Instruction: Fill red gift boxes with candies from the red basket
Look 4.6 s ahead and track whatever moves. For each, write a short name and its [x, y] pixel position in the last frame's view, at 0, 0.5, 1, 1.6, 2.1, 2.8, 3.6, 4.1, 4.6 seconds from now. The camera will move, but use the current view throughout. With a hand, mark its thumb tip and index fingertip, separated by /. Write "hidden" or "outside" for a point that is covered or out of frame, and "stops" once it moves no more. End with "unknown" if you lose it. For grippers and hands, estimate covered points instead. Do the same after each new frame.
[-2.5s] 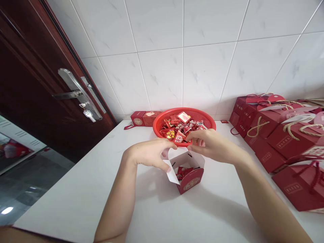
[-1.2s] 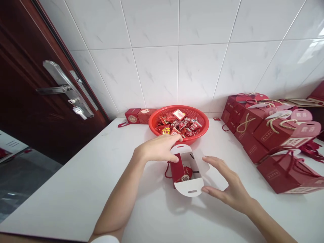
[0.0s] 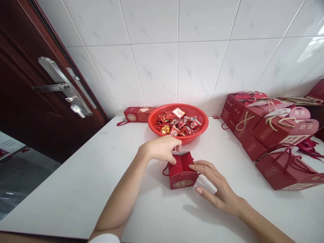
red gift box with red cord handles: [182, 172] [184, 172] [185, 171] [185, 171] [194, 167] [191, 164] [197, 163] [197, 164] [200, 158]
left hand: [174, 164]/[176, 154] [193, 167]/[177, 166] [184, 168]/[181, 160] [183, 167]/[182, 159] [194, 162]/[197, 147] [182, 151]/[183, 150] [179, 156]/[183, 155] [192, 146]/[190, 143] [212, 152]/[213, 128]
right hand: [197, 188]/[191, 168] [197, 171]/[193, 162] [200, 162]/[194, 154] [200, 157]/[203, 160] [212, 150]/[210, 150] [193, 146]/[193, 138] [192, 155]/[188, 148] [193, 150]/[192, 143] [202, 142]/[201, 138]

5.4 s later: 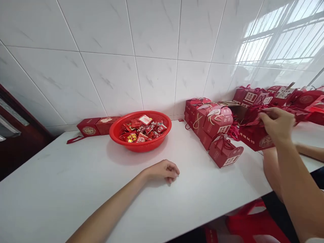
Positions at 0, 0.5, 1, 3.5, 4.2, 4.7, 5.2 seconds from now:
red gift box with red cord handles: [258, 135] [233, 134] [232, 134] hidden hidden hidden hidden
red gift box with round gold emblem: [89, 128] [89, 128] [89, 128] [114, 134] [158, 162] [158, 170] [158, 167]
left hand: [180, 180]/[177, 178] [180, 174]/[177, 173] [179, 175]/[178, 173] [76, 109]/[80, 120] [139, 169]/[150, 169] unknown
right hand: [262, 112]/[264, 111] [224, 119]/[226, 121] [232, 125]/[234, 129] [155, 179]/[150, 182] [165, 153]/[172, 158] [163, 156]/[164, 158] [161, 172]/[168, 158]

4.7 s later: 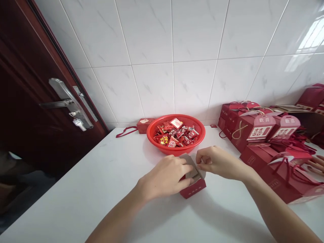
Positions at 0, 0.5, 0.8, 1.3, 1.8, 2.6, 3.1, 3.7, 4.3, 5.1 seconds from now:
red gift box with round gold emblem: [192, 180] [191, 176] [190, 180] [186, 178] [183, 178] stops
right hand: [201, 167]/[202, 169] [198, 185]/[205, 170] [199, 193]/[199, 167] [198, 174]/[194, 150] [183, 124]/[184, 126] [184, 127]/[184, 128] [179, 134]/[180, 128] [190, 125]/[188, 122] [189, 125]/[189, 121] [187, 124]/[186, 120]

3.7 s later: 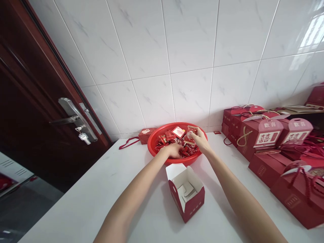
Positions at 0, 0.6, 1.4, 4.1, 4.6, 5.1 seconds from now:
red gift box with round gold emblem: [186, 193] [186, 193] [186, 193] [189, 200] [191, 197] [192, 198]
left hand: [178, 161]/[183, 157] [181, 145]/[182, 144] [178, 137]/[179, 134] [170, 204]/[172, 187] [172, 202]/[174, 178] [174, 201]/[177, 178]
right hand: [190, 134]/[189, 131] [190, 134]/[189, 130] [187, 134]/[186, 129] [178, 182]/[177, 185] [194, 184]/[188, 176] [203, 194]/[207, 183]

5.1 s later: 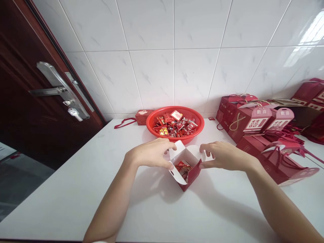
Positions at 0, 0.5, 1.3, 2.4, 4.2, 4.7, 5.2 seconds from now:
red gift box with round gold emblem: [186, 169] [186, 171] [186, 166] [234, 140] hidden [271, 129] [269, 128]
left hand: [174, 168]/[176, 152] [181, 175]/[181, 166] [191, 165]/[180, 157] [194, 152]/[192, 145] [270, 142]/[253, 134] [263, 145]/[251, 136] [260, 136]/[239, 124]
right hand: [198, 163]/[201, 156] [196, 159]/[196, 154] [194, 165]/[194, 157] [229, 143]/[228, 133] unknown

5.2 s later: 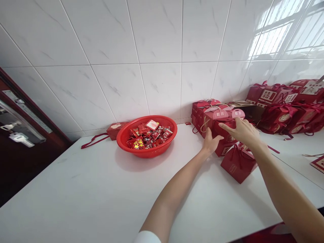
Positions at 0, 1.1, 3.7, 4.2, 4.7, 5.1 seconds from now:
red gift box with round gold emblem: [226, 130] [212, 140] stops
red gift box with cream label: hidden hidden hidden hidden [80, 143] [98, 149]
right hand: [219, 123]/[230, 123] [174, 199]/[176, 207] [175, 208]/[181, 217] [174, 209]/[179, 218] [173, 203]/[178, 212] [168, 182]/[164, 183]

